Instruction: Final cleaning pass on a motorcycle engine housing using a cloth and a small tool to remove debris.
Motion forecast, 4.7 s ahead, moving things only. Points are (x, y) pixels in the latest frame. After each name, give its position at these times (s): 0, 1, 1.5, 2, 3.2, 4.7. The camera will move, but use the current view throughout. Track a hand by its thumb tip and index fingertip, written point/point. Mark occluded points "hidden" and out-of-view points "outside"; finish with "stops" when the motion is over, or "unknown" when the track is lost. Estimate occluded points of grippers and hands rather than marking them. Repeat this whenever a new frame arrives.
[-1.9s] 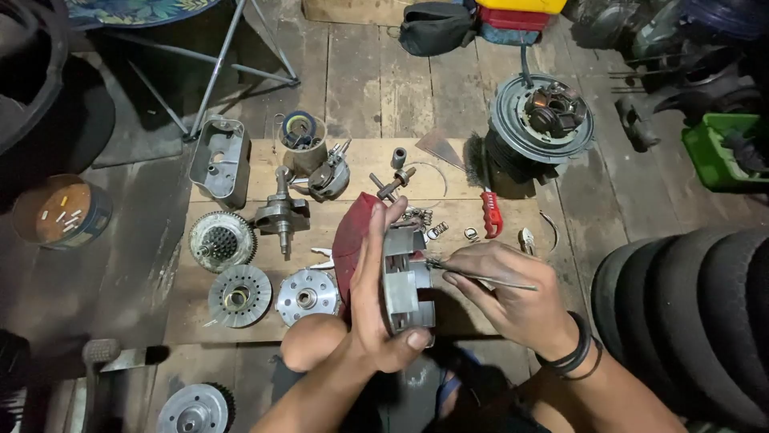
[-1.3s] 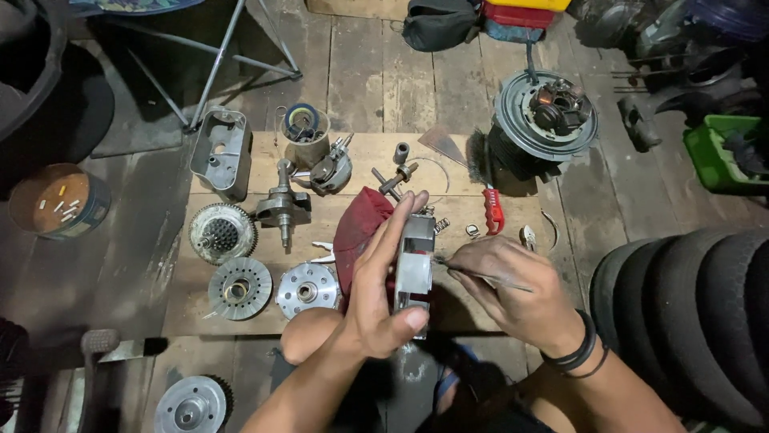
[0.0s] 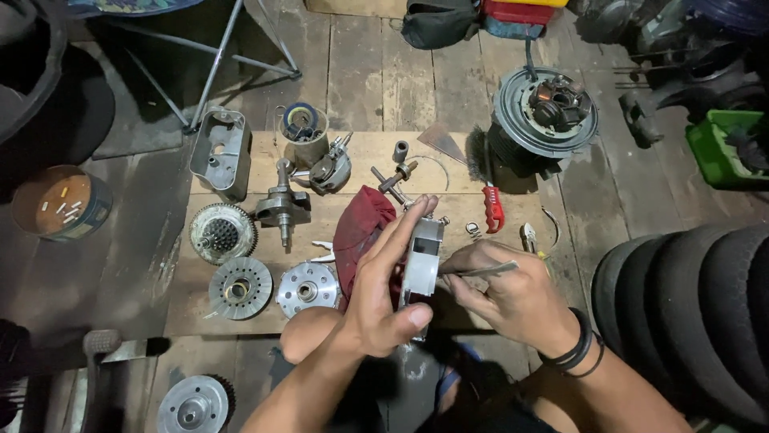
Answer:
small thin metal tool: (478, 272) (477, 260) (481, 263) (486, 262) (469, 283) (463, 290)
left hand: (426, 310)/(426, 204) (430, 314)/(433, 207) (433, 314)/(433, 207) (432, 320)/(428, 201) (435, 314)/(428, 201) (442, 320)/(437, 205)
right hand: (456, 282)/(451, 271) (456, 272)/(461, 256) (456, 276)/(458, 263) (460, 264)/(460, 268) (443, 293)/(457, 299) (441, 307)/(453, 301)

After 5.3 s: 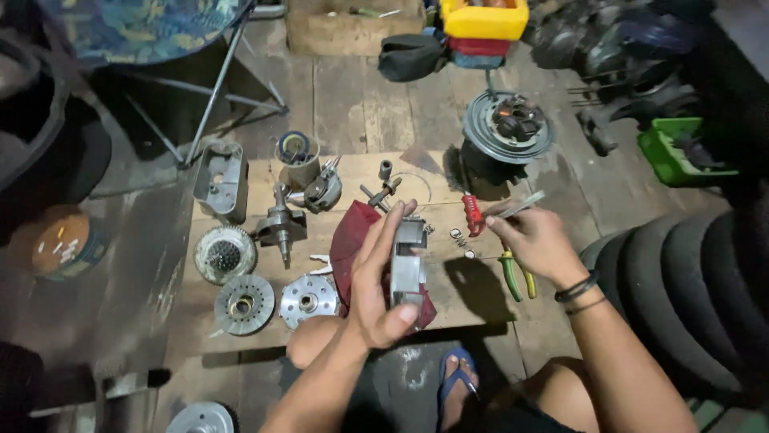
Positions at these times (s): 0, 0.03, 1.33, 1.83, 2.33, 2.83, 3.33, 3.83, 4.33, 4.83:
slotted metal clutch housing: (408, 268) (406, 279) (404, 259) (443, 209) (432, 214) (354, 218) (320, 219) (284, 263) (264, 277) (316, 248)
small thin metal tool: (517, 207) (507, 214) (515, 262) (507, 232) (486, 223) (445, 190) (442, 205) stops
red cloth: (352, 243) (352, 243) (352, 243) (352, 243) (352, 243) (352, 243) (352, 243) (352, 243) (358, 282) (476, 261)
left hand: (420, 315)/(402, 204) (421, 322)/(402, 206) (342, 250)/(399, 234) (387, 226)/(401, 212) (402, 226)/(394, 213) (332, 209)/(322, 212) (291, 229)/(304, 217) (255, 260)/(256, 251) (255, 265)/(241, 248) (339, 255)/(329, 223)
right hand: (490, 227)/(507, 235) (491, 229)/(515, 242) (473, 261)/(478, 229) (474, 238)/(479, 210) (463, 222)/(459, 206) (443, 217)/(445, 212) (389, 220)/(397, 219) (397, 253)/(399, 245) (376, 273)/(386, 267) (526, 154)/(516, 135)

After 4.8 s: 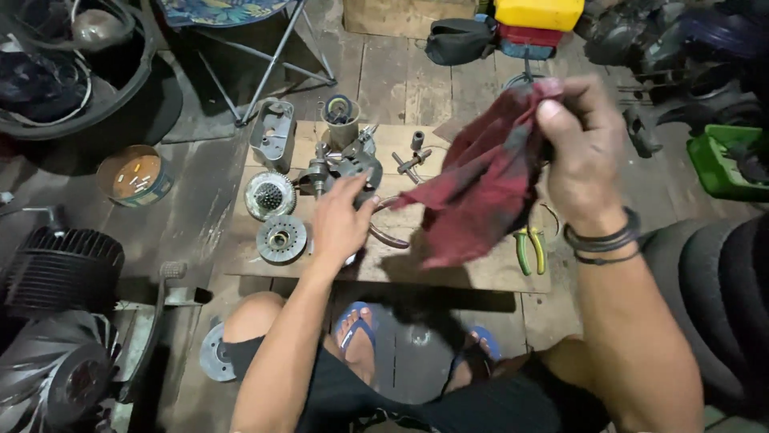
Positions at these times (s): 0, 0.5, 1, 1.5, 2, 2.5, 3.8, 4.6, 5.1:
slotted metal clutch housing: (356, 180) (377, 202) (373, 213) (390, 220) stops
red cloth: (483, 174) (530, 193) (505, 194) (511, 160) (525, 148) (522, 181) (488, 207) (464, 193) (481, 230)
left hand: (373, 201)/(368, 173) (387, 227)/(392, 208) (383, 238)/(392, 222) (516, 197)/(472, 141) (488, 110)/(484, 105) (479, 173)/(455, 139) (447, 149)/(448, 140) (473, 144)/(476, 134) (410, 168)/(415, 137)
right hand: (549, 110)/(542, 94) (578, 135)/(575, 121) (564, 119)/(560, 111) (513, 155)/(542, 97) (525, 147)/(569, 104) (557, 123)/(548, 135) (559, 172)/(535, 153) (461, 228)/(458, 209) (536, 210)/(545, 196)

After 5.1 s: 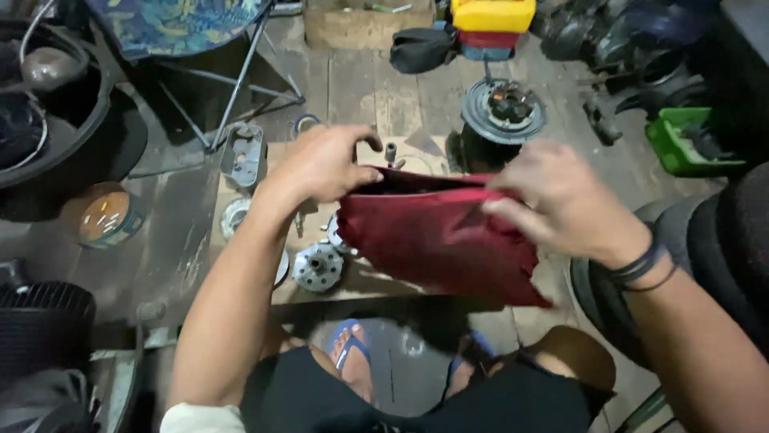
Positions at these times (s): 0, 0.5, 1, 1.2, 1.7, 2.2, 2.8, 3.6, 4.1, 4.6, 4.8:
slotted metal clutch housing: (338, 233) (338, 233) (338, 233) (338, 233) (338, 233) (338, 233) (338, 233) (338, 233) (419, 247) (429, 166) (429, 155)
red cloth: (439, 231) (487, 182) (597, 185) (585, 187) (558, 159) (484, 196) (470, 207) (463, 254) (451, 276) (462, 254) (484, 231)
left hand: (369, 178)/(371, 147) (442, 184)/(419, 132) (459, 263)/(472, 240) (477, 199)/(448, 145) (467, 302)/(467, 282) (468, 300)/(450, 243) (450, 213)/(450, 213) (328, 231)/(318, 231) (416, 210)/(410, 199) (438, 258)/(411, 164) (434, 267)/(415, 169)
right hand: (491, 206)/(497, 191) (548, 133)/(545, 103) (696, 78)/(690, 69) (654, 88)/(634, 79) (649, 63)/(636, 41) (536, 96)/(525, 88) (556, 152)/(534, 142) (516, 184)/(487, 196) (424, 246)/(430, 226) (452, 213)/(450, 215) (492, 209)/(495, 193)

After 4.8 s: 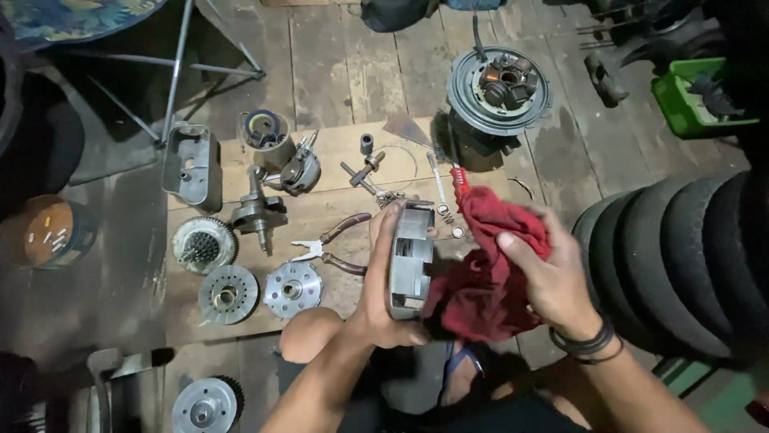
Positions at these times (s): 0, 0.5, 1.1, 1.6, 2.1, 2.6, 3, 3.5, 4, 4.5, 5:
slotted metal clutch housing: (411, 260) (415, 240) (412, 242) (407, 244) (406, 243) (407, 249) (412, 257) (417, 253) (401, 249) (385, 249) (403, 262)
red cloth: (490, 267) (492, 217) (506, 226) (470, 244) (458, 251) (451, 254) (449, 263) (441, 300) (439, 283) (444, 277) (464, 249)
left hand: (428, 352)/(399, 201) (421, 311)/(415, 195) (411, 296)/(417, 191) (387, 292)/(409, 192) (398, 303)/(414, 193) (397, 313)/(420, 206) (403, 321)/(422, 217) (413, 315)/(424, 211) (373, 323)/(389, 198) (396, 300)/(372, 196) (404, 319)/(407, 245)
right hand: (499, 239)/(503, 214) (428, 271)/(429, 245) (439, 272)/(431, 247) (435, 285)/(428, 250) (418, 300)/(407, 280) (423, 296)/(414, 277) (428, 302)/(417, 283) (449, 286)/(434, 275) (467, 246)/(455, 227) (463, 268)/(456, 248) (423, 301)/(411, 273)

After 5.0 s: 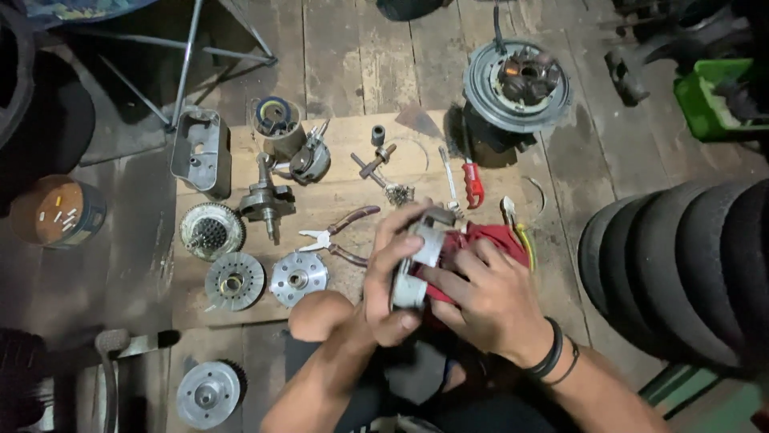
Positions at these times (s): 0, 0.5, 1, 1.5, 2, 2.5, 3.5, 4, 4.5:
red cloth: (478, 247) (488, 244) (468, 253) (446, 279) (444, 292) (460, 267) (491, 224) (451, 259) (450, 266)
left hand: (418, 316)/(425, 242) (419, 303)/(428, 231) (413, 305)/(421, 232) (414, 317)/(421, 242) (411, 323)/(422, 244) (408, 338)/(415, 258) (409, 288)/(443, 197) (417, 300)/(438, 192) (410, 297)/(432, 187)
right hand: (434, 296)/(424, 268) (436, 294)/(429, 271) (426, 303)/(418, 284) (440, 282)/(429, 267) (446, 295)/(429, 288) (462, 280)/(459, 256) (474, 248)/(467, 248) (430, 278)/(434, 256) (428, 277)/(429, 257)

